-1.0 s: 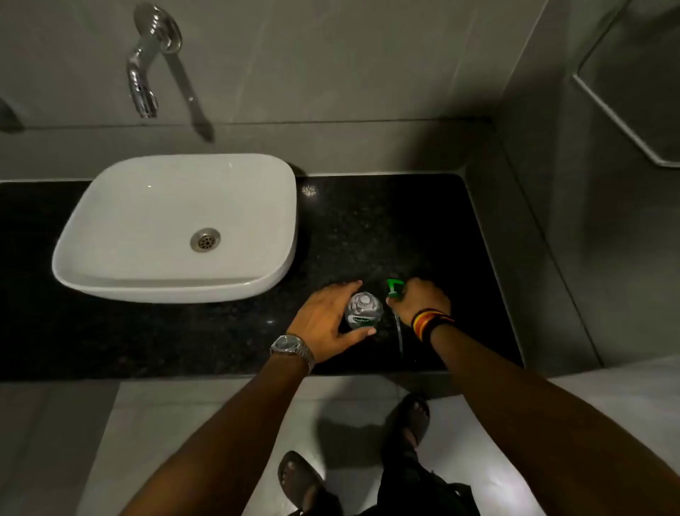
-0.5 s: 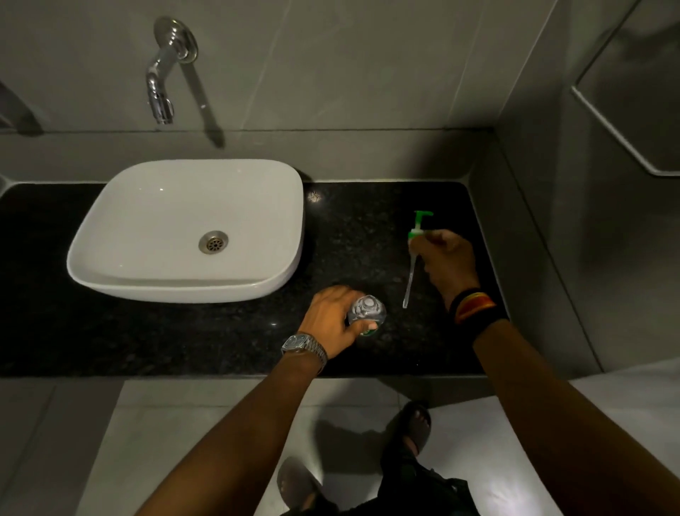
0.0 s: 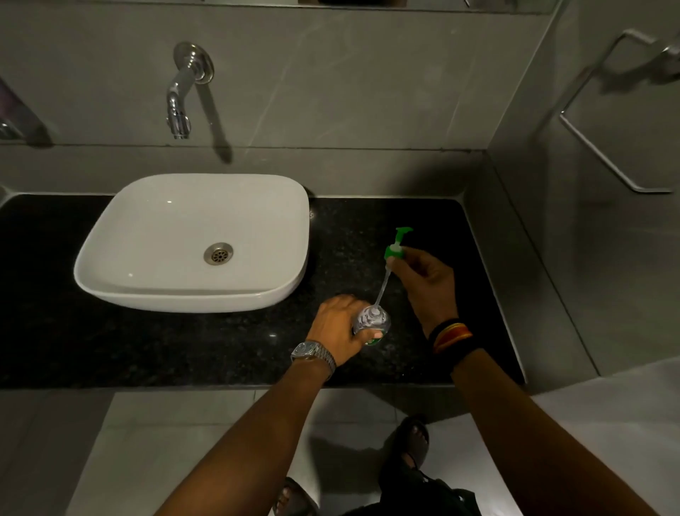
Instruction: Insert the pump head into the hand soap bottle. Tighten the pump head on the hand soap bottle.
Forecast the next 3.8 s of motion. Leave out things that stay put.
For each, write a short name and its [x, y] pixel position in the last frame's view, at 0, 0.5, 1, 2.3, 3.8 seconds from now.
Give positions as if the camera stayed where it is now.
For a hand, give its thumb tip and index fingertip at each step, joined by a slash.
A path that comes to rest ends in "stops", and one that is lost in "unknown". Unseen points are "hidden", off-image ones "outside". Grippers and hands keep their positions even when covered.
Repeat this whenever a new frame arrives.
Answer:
green pump head with tube: [395, 251] [379, 307] [379, 306] [377, 302] [380, 309]
right hand: [393, 260]/[395, 251] [372, 320]/[383, 301] [369, 311]/[383, 304] [366, 313]/[383, 306] [374, 319]/[377, 300]

